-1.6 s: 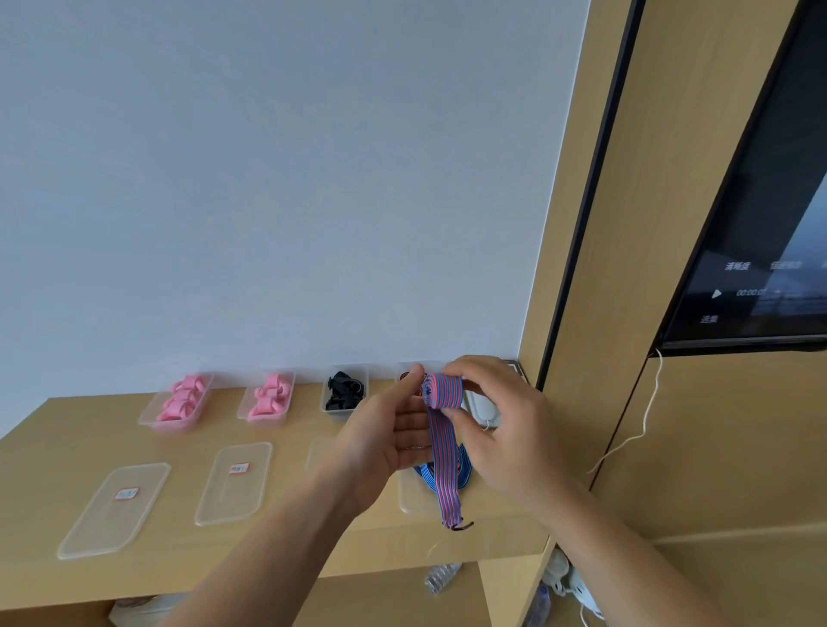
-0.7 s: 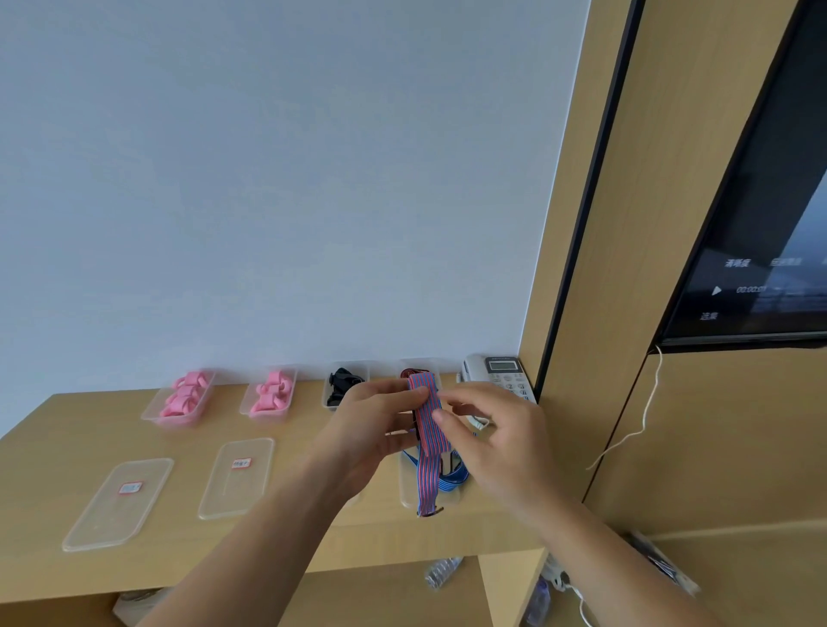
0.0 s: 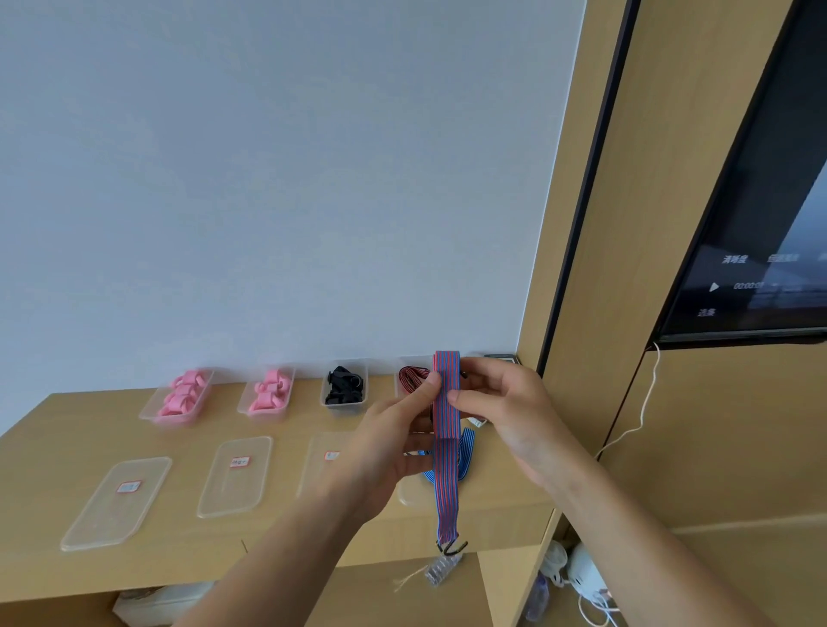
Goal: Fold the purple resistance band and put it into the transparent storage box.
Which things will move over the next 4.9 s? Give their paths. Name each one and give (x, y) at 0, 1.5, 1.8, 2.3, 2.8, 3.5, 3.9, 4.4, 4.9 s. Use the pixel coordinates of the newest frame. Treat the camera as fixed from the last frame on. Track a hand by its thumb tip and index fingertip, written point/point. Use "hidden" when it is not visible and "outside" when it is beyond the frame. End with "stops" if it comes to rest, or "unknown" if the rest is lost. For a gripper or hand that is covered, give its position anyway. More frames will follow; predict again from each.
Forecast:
purple striped resistance band: (447, 420) (435, 442) (435, 441) (445, 437) (450, 422) (429, 434) (392, 438) (357, 433) (391, 387)
left hand: (442, 376)/(462, 407) (434, 393)/(447, 404) (436, 401)/(447, 406) (447, 399)/(463, 407) (449, 387)/(468, 424) (427, 404)/(437, 417) (387, 414)/(377, 413) (362, 431)/(353, 400) (394, 389)/(390, 361)
right hand: (449, 394)/(441, 367) (477, 437)/(442, 418) (433, 424)/(441, 391) (444, 424)/(435, 402) (449, 412)/(448, 381) (451, 446)/(428, 399) (417, 438)/(401, 452) (368, 431)/(354, 444) (394, 397)/(394, 388)

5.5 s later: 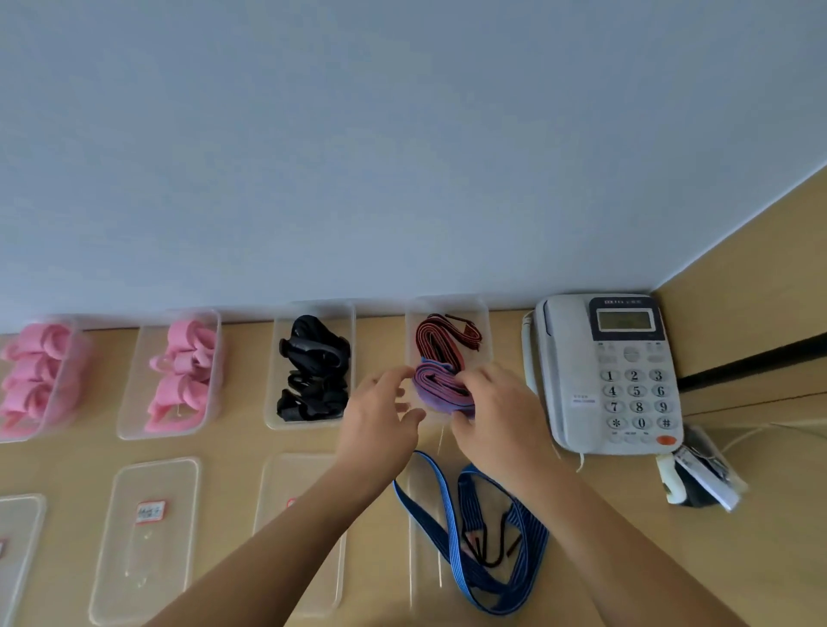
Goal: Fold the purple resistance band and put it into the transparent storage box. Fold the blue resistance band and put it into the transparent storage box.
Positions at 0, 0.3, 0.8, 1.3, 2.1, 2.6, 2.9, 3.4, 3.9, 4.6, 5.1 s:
purple striped resistance band: (442, 387) (442, 383) (450, 387) (454, 389) (456, 383) (463, 392) (448, 387) stops
blue striped resistance band: (476, 537) (476, 537) (476, 537) (476, 537) (476, 537) (476, 537) (465, 536) (489, 583) outside hidden hidden
left hand: (417, 408)/(418, 370) (412, 411)/(414, 375) (444, 394)/(440, 360) (431, 409)/(437, 372) (469, 378)/(457, 327) (459, 398)/(462, 372) (414, 479)/(427, 450) (436, 503)/(448, 503) outside unknown
right hand: (460, 417)/(459, 390) (454, 405)/(455, 383) (459, 405)/(463, 411) (475, 396)/(447, 373) (470, 401)/(464, 375) (487, 461)/(486, 447) (507, 534)/(506, 483) (548, 542)/(540, 519) outside unknown

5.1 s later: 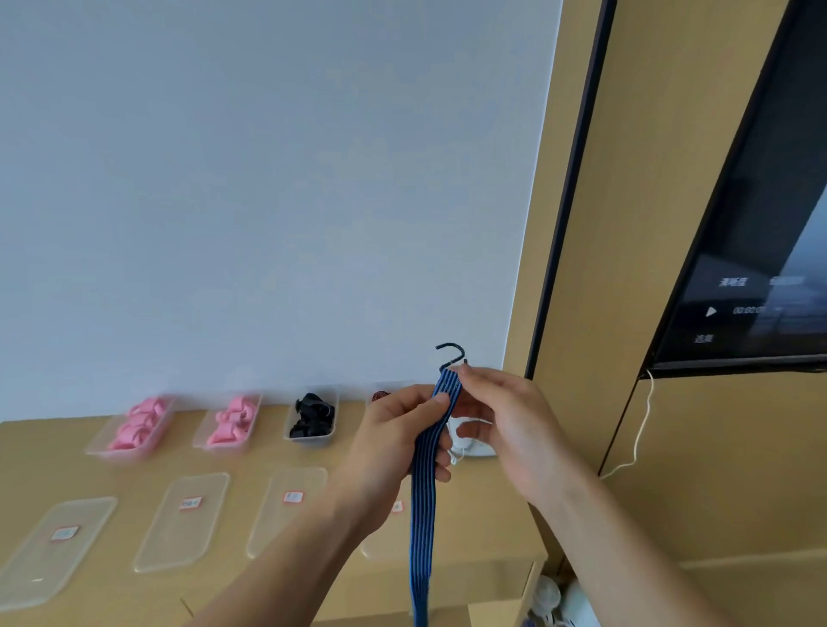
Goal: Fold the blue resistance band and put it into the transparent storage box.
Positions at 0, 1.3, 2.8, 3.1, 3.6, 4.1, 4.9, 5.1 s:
blue striped resistance band: (425, 472) (390, 407) (388, 443) (383, 446) (378, 438) (386, 426) (400, 419) (401, 424)
left hand: (445, 397)/(463, 412) (402, 359)/(409, 329) (382, 358)/(406, 390) (380, 367)/(403, 381) (380, 369)/(395, 383) (384, 368)/(398, 371) (385, 340)/(416, 390) (389, 349)/(416, 386)
right hand: (457, 368)/(440, 383) (431, 337)/(411, 330) (412, 370)/(399, 361) (418, 388)/(397, 372) (410, 394)/(389, 372) (399, 377)/(390, 364) (415, 370)/(414, 357) (417, 373)/(413, 360)

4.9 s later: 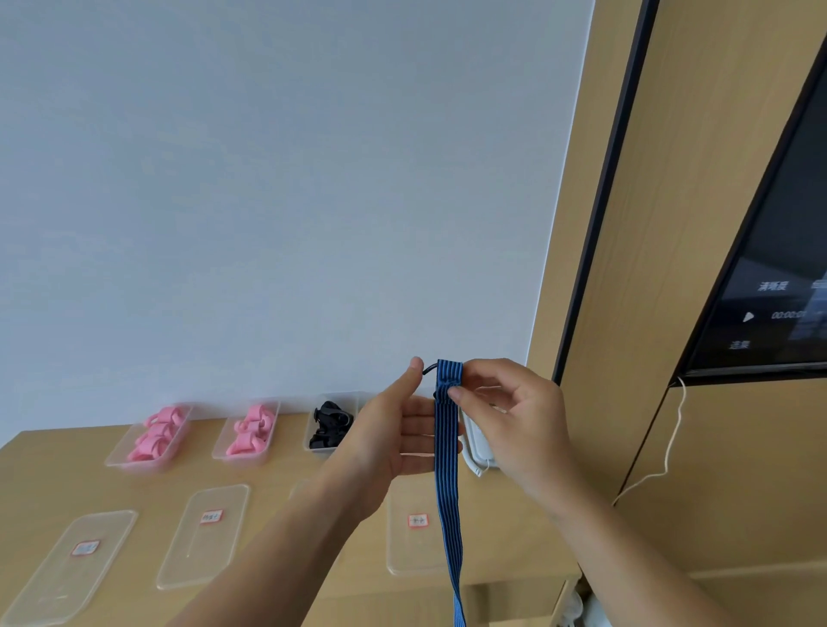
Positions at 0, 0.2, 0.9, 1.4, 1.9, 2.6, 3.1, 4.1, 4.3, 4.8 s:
blue striped resistance band: (446, 446) (447, 452) (438, 449) (437, 449) (441, 453) (469, 447) (468, 448) (445, 462) (439, 456) (441, 445)
left hand: (423, 357)/(454, 410) (427, 367)/(454, 405) (429, 391)/(446, 402) (425, 397)/(437, 391) (441, 393)/(448, 417) (454, 401)/(486, 430) (455, 406)/(484, 434) (440, 403)/(454, 411) (433, 399)/(447, 405) (437, 395)/(448, 392)
right hand: (454, 389)/(455, 375) (458, 393)/(453, 380) (469, 407)/(450, 402) (436, 405)/(440, 388) (447, 403)/(437, 388) (473, 397)/(475, 379) (473, 397)/(473, 382) (474, 430)/(454, 421) (466, 440)/(446, 428) (442, 425)/(440, 405)

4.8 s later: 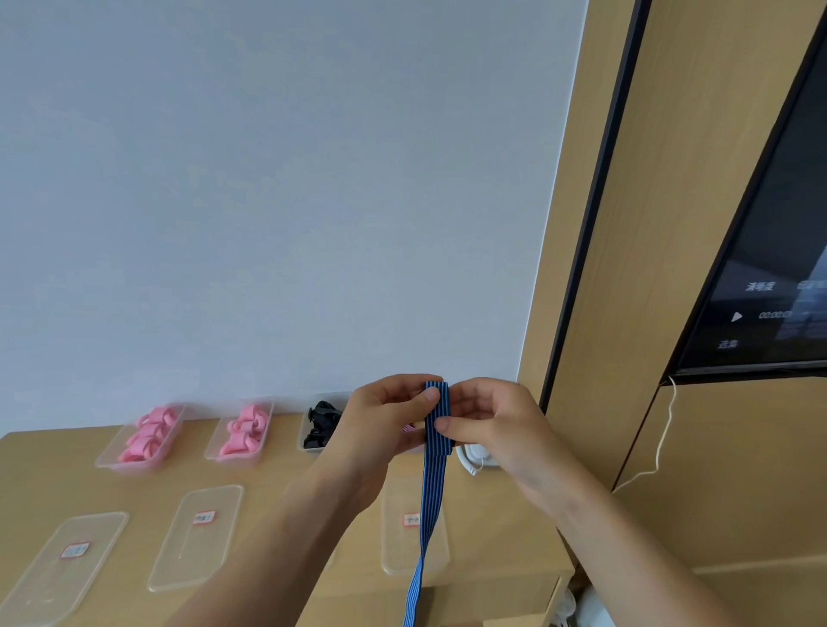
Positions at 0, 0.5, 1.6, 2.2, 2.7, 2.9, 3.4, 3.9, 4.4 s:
blue striped resistance band: (437, 442) (452, 415) (449, 450) (446, 451) (445, 443) (447, 431) (453, 417) (444, 434) (443, 448)
left hand: (433, 393)/(444, 389) (437, 388)/(463, 423) (440, 390)/(460, 419) (438, 407)/(454, 414) (437, 398)/(455, 410) (426, 393)/(456, 421) (433, 388)/(463, 427) (430, 382)/(459, 417) (437, 401)/(453, 414)
right hand: (438, 422)/(436, 403) (456, 385)/(454, 365) (469, 429)/(454, 405) (442, 425)/(452, 401) (446, 423)/(440, 412) (450, 412)/(447, 401) (457, 394)/(461, 376) (462, 417)/(458, 394) (476, 428)/(456, 410)

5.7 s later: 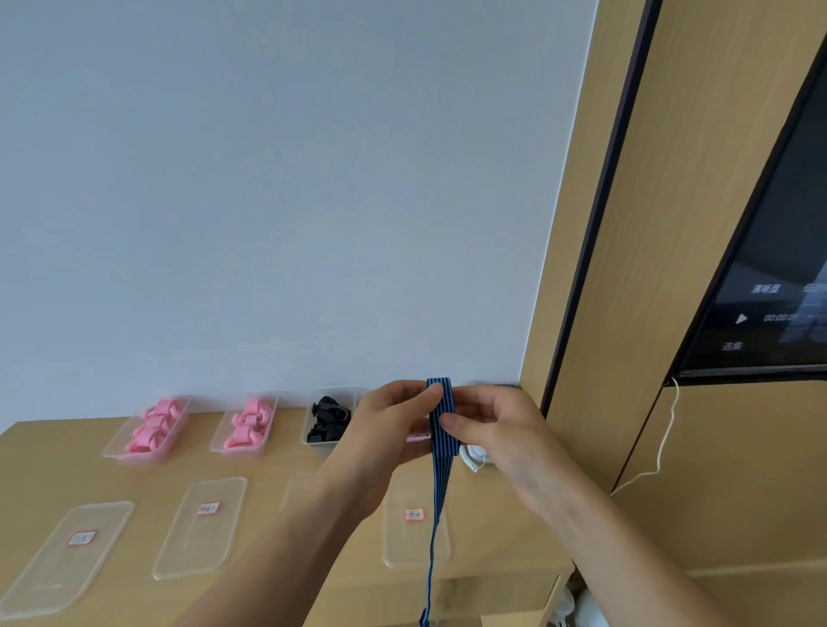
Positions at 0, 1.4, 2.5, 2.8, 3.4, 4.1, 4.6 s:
blue striped resistance band: (442, 432) (448, 443) (457, 424) (465, 409) (461, 418) (443, 445) (442, 449)
left hand: (438, 389)/(453, 396) (440, 382)/(460, 412) (451, 373)/(475, 399) (444, 373)/(476, 422) (441, 376)/(467, 423) (439, 397)/(457, 410) (438, 402)/(455, 410)
right hand: (441, 418)/(433, 398) (474, 430)/(455, 403) (457, 405)/(457, 389) (466, 395)/(472, 375) (466, 413)/(469, 382) (480, 428)/(456, 419) (445, 426)/(448, 404)

